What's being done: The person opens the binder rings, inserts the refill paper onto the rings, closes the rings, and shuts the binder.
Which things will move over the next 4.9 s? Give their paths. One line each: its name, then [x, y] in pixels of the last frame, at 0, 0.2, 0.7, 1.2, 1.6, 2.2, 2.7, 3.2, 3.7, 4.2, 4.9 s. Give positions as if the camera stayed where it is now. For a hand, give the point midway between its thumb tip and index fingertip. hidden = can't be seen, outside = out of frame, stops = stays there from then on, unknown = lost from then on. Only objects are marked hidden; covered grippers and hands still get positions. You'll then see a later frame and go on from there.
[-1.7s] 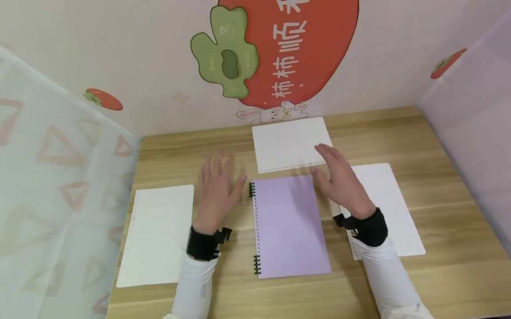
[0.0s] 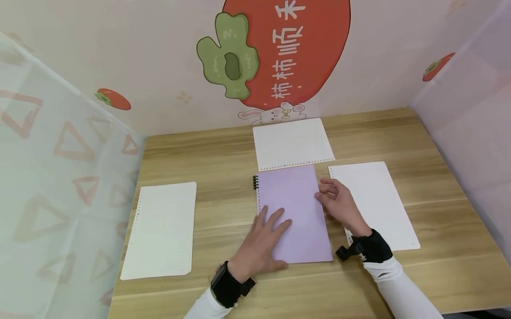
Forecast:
purple ring binder notebook: [292, 214] [293, 213] [288, 215] [279, 216] [269, 215] [260, 218] stops
left hand: [286, 246] [288, 237] [264, 197] [245, 198] [219, 203] [194, 212] [195, 217] [196, 222] [203, 214] [245, 187] [255, 184]
right hand: [315, 189] [312, 190] [285, 185] [266, 198] [310, 185] [297, 188] [299, 190] [301, 191] [302, 188] [273, 176] [258, 175]

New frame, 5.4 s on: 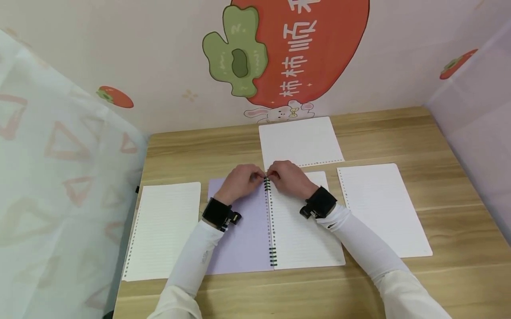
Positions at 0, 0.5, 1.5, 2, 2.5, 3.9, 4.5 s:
left hand: [260, 179] [261, 178] [260, 191] [260, 192] [258, 192] [264, 235] [267, 250]
right hand: [265, 177] [265, 177] [266, 192] [265, 191] [266, 191] [274, 233] [271, 250]

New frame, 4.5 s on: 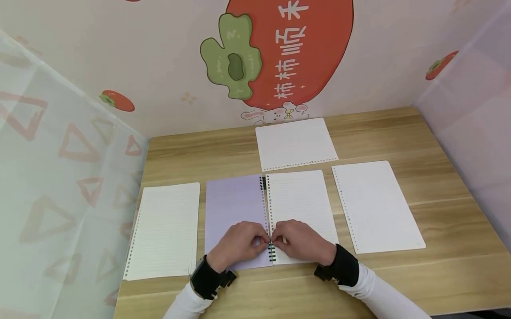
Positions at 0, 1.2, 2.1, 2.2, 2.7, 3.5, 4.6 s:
left hand: [265, 246] [264, 252] [264, 265] [263, 265] [263, 265] [264, 265] [268, 254]
right hand: [269, 246] [272, 250] [273, 265] [272, 266] [269, 265] [271, 264] [273, 264]

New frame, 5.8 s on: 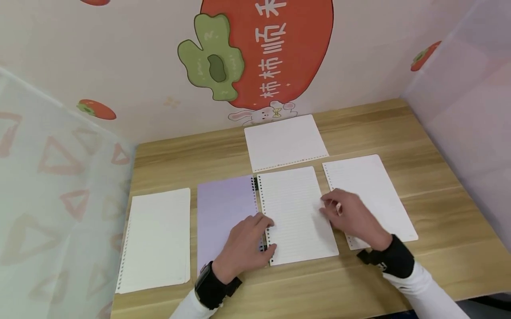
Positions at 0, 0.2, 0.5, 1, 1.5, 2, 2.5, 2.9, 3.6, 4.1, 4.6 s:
white punched refill sheet: [369, 200] [369, 200] [369, 200] [370, 201] [371, 200] [371, 198] [369, 193] [357, 197] [323, 204] [304, 207] [298, 210]
left hand: [271, 237] [292, 231] [334, 233] [349, 238] [351, 238] [350, 233] [328, 190] [312, 185] [283, 193] [265, 198] [254, 191]
right hand: [318, 207] [344, 191] [379, 185] [383, 185] [390, 183] [393, 189] [392, 191] [375, 193] [345, 196] [327, 201] [318, 204]

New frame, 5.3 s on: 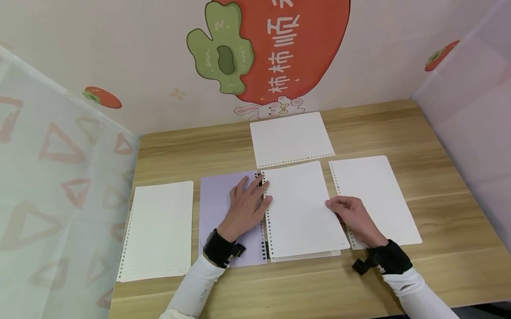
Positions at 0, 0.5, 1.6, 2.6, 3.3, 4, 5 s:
left hand: [265, 191] [265, 194] [274, 249] [272, 255] [320, 226] [345, 231] [343, 229]
right hand: [323, 205] [322, 206] [324, 206] [341, 197] [387, 181] [398, 182] [400, 189]

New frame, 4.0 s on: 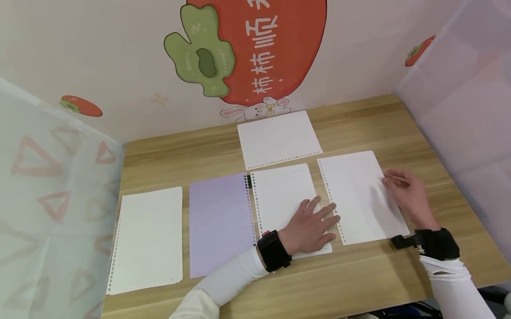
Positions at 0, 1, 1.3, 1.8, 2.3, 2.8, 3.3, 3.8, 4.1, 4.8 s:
white punched refill sheet: [363, 197] [363, 195] [362, 192] [352, 190] [334, 193] [305, 203] [292, 207] stops
left hand: [334, 228] [332, 226] [324, 206] [316, 197] [303, 201] [271, 204] [251, 205] [254, 193] stops
right hand: [384, 177] [385, 183] [386, 185] [377, 183] [363, 182] [328, 191] [314, 197] [310, 198] [311, 197] [314, 192]

